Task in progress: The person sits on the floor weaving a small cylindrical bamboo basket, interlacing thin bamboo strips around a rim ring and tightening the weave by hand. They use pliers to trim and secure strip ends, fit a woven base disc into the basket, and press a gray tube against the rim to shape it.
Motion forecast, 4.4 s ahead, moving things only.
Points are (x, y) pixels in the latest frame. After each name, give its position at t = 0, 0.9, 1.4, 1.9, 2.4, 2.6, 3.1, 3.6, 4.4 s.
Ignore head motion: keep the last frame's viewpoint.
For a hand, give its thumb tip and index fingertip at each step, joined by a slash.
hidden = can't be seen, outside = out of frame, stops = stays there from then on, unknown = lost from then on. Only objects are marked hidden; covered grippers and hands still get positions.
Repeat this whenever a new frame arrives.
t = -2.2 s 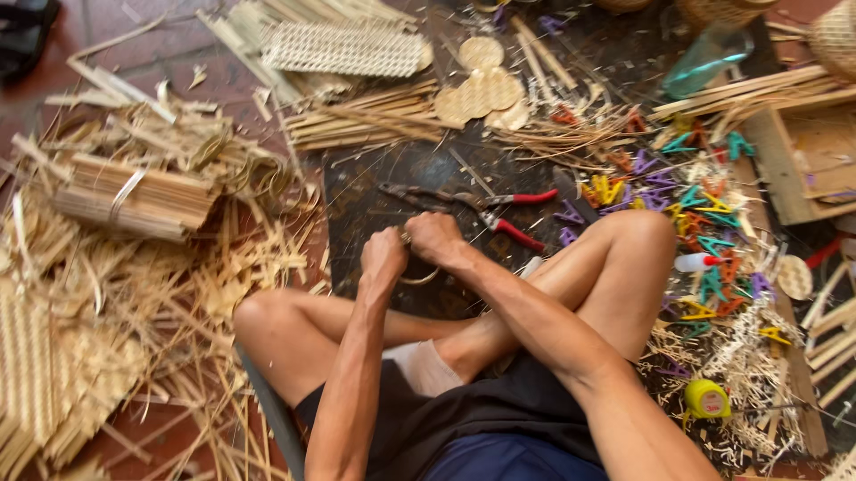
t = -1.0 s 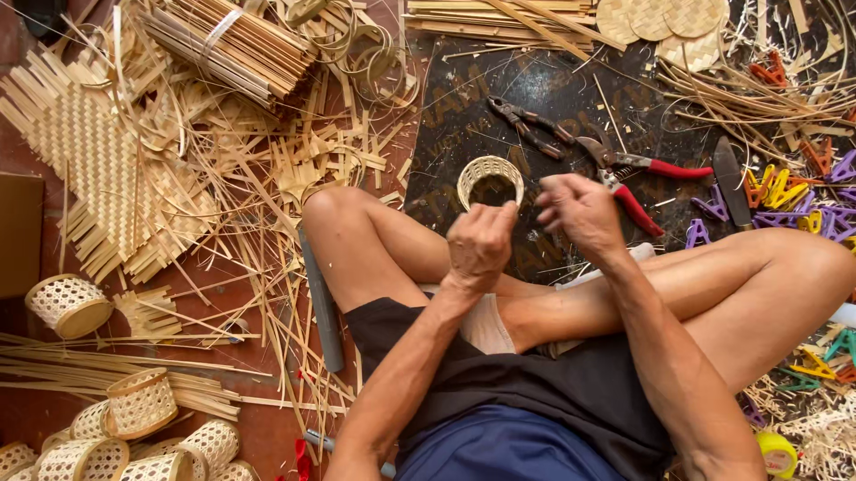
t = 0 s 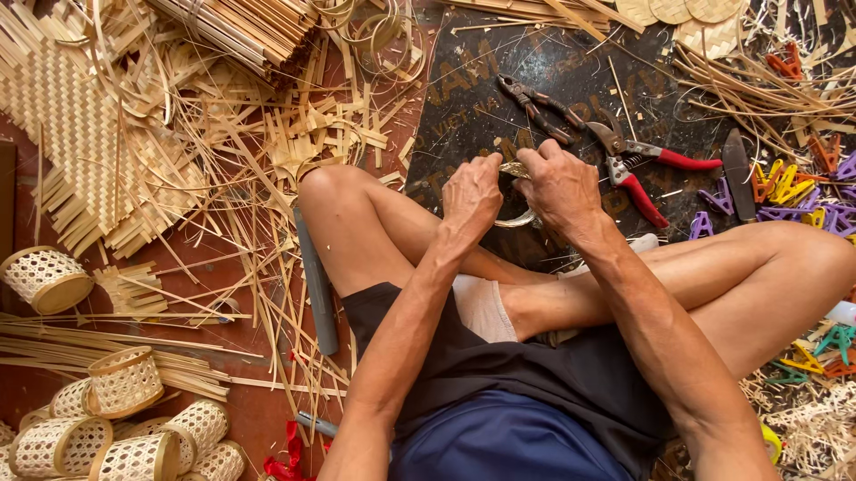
dark-handled pliers: (538, 108) (538, 108) (538, 108) (538, 108) (538, 108) (538, 108) (538, 108) (525, 102) (559, 205)
thin bamboo strip: hidden hidden hidden hidden hidden hidden hidden (473, 162) (498, 185)
left hand: (487, 170)/(495, 165) (489, 208)/(480, 196) (483, 206)/(478, 204) (482, 195)/(483, 194) (448, 206)/(445, 197) (432, 201)/(435, 191) (487, 184)/(491, 158) (462, 167)/(472, 155) (509, 187)/(512, 182)
right hand: (518, 185)/(523, 162) (546, 205)/(551, 201) (541, 207)/(545, 202) (537, 184)/(534, 184) (665, 104)/(664, 109) (752, 68)/(753, 85) (650, 136)/(640, 129) (542, 129)/(547, 110) (576, 228)/(574, 216)

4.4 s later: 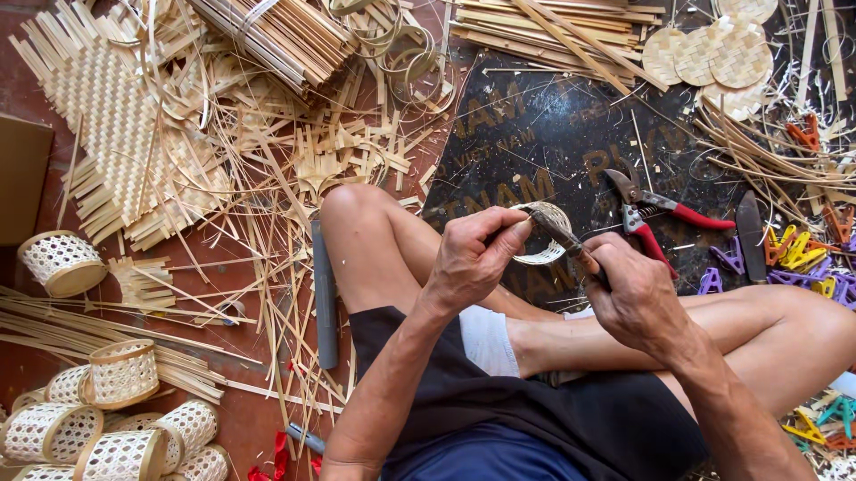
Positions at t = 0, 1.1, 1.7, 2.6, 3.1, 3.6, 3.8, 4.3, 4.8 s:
dark-handled pliers: (572, 247) (536, 304) (519, 310) (576, 298) (582, 266) (573, 271) (567, 276) (559, 286) (547, 288)
thin bamboo strip: (515, 222) (446, 252) (442, 252) (453, 248) (431, 239) stops
left hand: (526, 226)/(529, 220) (502, 284)/(498, 282) (486, 292)/(482, 293) (363, 199)/(377, 186) (512, 247)/(525, 233) (526, 253)/(534, 242) (527, 258)/(532, 250) (516, 264)/(521, 263) (513, 270)/(513, 264)
right hand: (587, 271)/(586, 260) (559, 341)/(549, 326) (539, 351)/(537, 341) (577, 331)/(565, 313) (588, 297)/(595, 284) (581, 302)/(584, 285) (581, 305)/(582, 290) (575, 324)/(573, 318) (560, 325)/(558, 316)

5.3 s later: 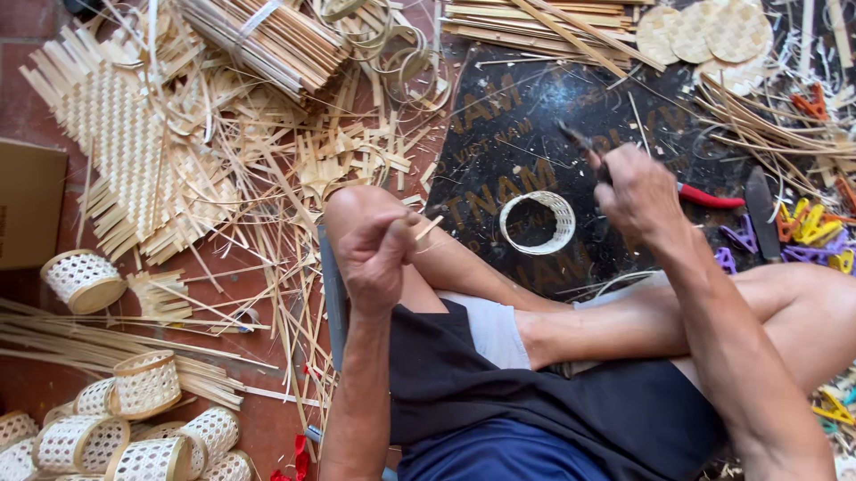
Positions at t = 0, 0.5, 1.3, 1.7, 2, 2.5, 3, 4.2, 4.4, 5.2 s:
dark-handled pliers: (588, 152) (549, 115) stops
red-handled pruning shears: (682, 194) (682, 194) (559, 302) (532, 320) (535, 326) (533, 332) (585, 291) (657, 176) stops
thin bamboo strip: (425, 231) (411, 246) (426, 251) (425, 251) (425, 250) (424, 255) (423, 249) (475, 250) (547, 258) (539, 215)
left hand: (398, 225)/(406, 215) (383, 286)/(392, 275) (490, 282)/(491, 282) (488, 292)/(489, 284) (486, 296)/(486, 287) (480, 303)/(477, 298) (458, 298)/(459, 296) (368, 276)/(384, 263) (401, 258)/(420, 245) (508, 285)/(524, 272)
right hand: (604, 186)/(607, 170) (585, 172)/(607, 126) (557, 324)/(548, 274) (535, 334)/(532, 289) (544, 345)/(534, 296) (540, 353)/(531, 317) (570, 294)/(564, 258) (601, 214)/(602, 200) (675, 243)/(640, 226) (552, 300)/(556, 291)

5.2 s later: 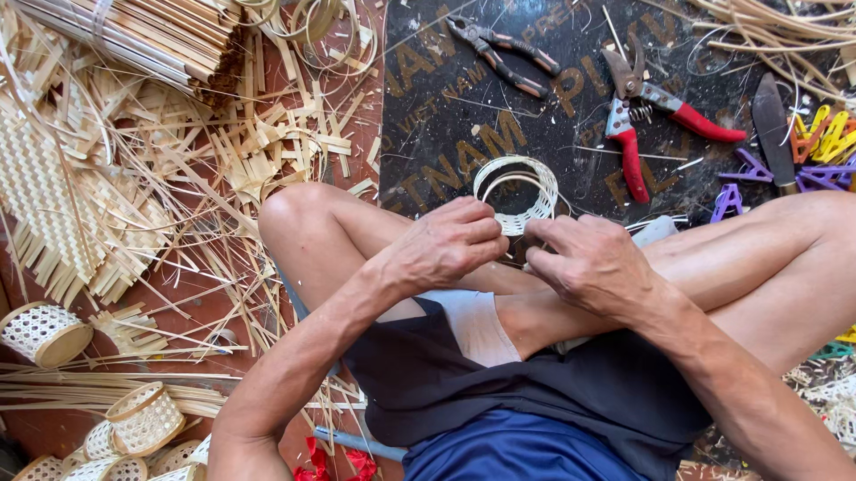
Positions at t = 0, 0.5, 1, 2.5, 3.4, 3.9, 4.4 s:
thin bamboo strip: (511, 176) (520, 162) (512, 159) (511, 159) (513, 152) hidden hidden
left hand: (488, 264)/(503, 246) (493, 253)/(505, 228) (497, 230)/(492, 230) (498, 243)/(502, 225) (499, 237)/(512, 225) (500, 251)/(508, 238) (502, 273)/(520, 247)
right hand: (538, 270)/(542, 260) (540, 256)/(540, 243) (538, 254)/(533, 244) (524, 244)/(526, 230) (526, 223)/(527, 218) (541, 235)/(541, 234) (534, 245)/(534, 236)

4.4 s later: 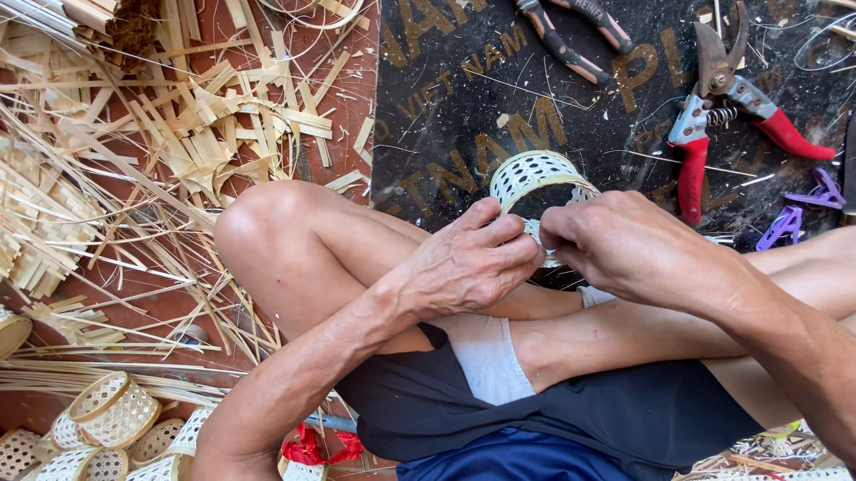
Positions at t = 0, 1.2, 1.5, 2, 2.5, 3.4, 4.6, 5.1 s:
small woven bamboo basket: (542, 200) (550, 167) (556, 172) (534, 197) (532, 213) (533, 213) (539, 203) (543, 201)
left hand: (514, 283)/(537, 255) (526, 229)/(543, 215) (526, 226)/(543, 214) (505, 259)/(525, 236) (500, 278)/(511, 264) (501, 276)/(509, 263) (500, 261)/(509, 246) (490, 251)/(507, 236)
right hand: (553, 253)/(553, 241) (598, 156)/(605, 158) (592, 187)/(600, 160) (553, 251)/(556, 233) (563, 266)/(557, 251) (552, 262)/(561, 255) (565, 266)/(544, 245) (557, 269)/(552, 255)

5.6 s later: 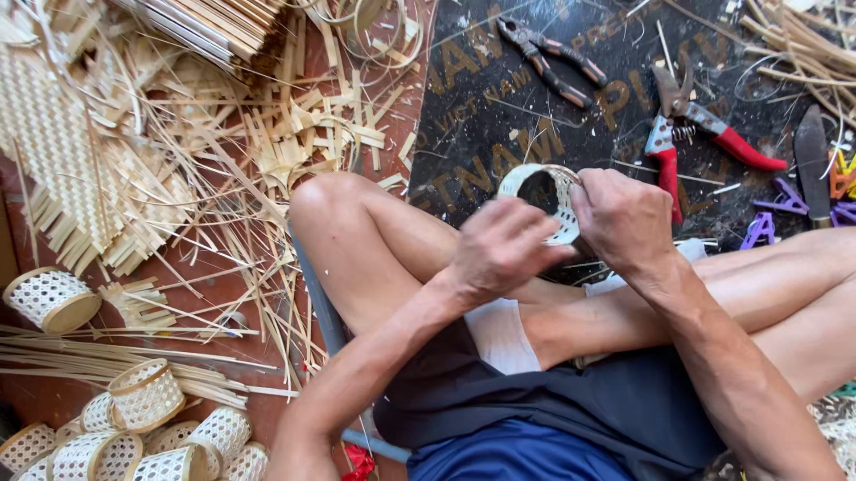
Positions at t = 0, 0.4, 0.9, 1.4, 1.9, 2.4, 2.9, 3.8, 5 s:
small woven bamboo basket: (542, 204) (544, 198) (549, 190) (553, 189) (542, 193) (543, 175) (525, 183) (526, 197) (536, 246)
left hand: (566, 247)/(553, 226) (523, 176)/(530, 164) (508, 194)/(509, 176) (492, 163)/(499, 149) (512, 167)/(524, 146) (511, 190)/(512, 163) (503, 190)/(484, 157) (523, 164)/(512, 166) (519, 273)/(509, 253)
right hand: (571, 196)/(583, 196) (571, 172)/(575, 179) (586, 195)/(596, 176) (499, 209)/(501, 203) (548, 285)/(538, 271) (530, 247)/(537, 234) (688, 156)/(718, 120) (554, 187)/(552, 171) (562, 274)/(574, 251)

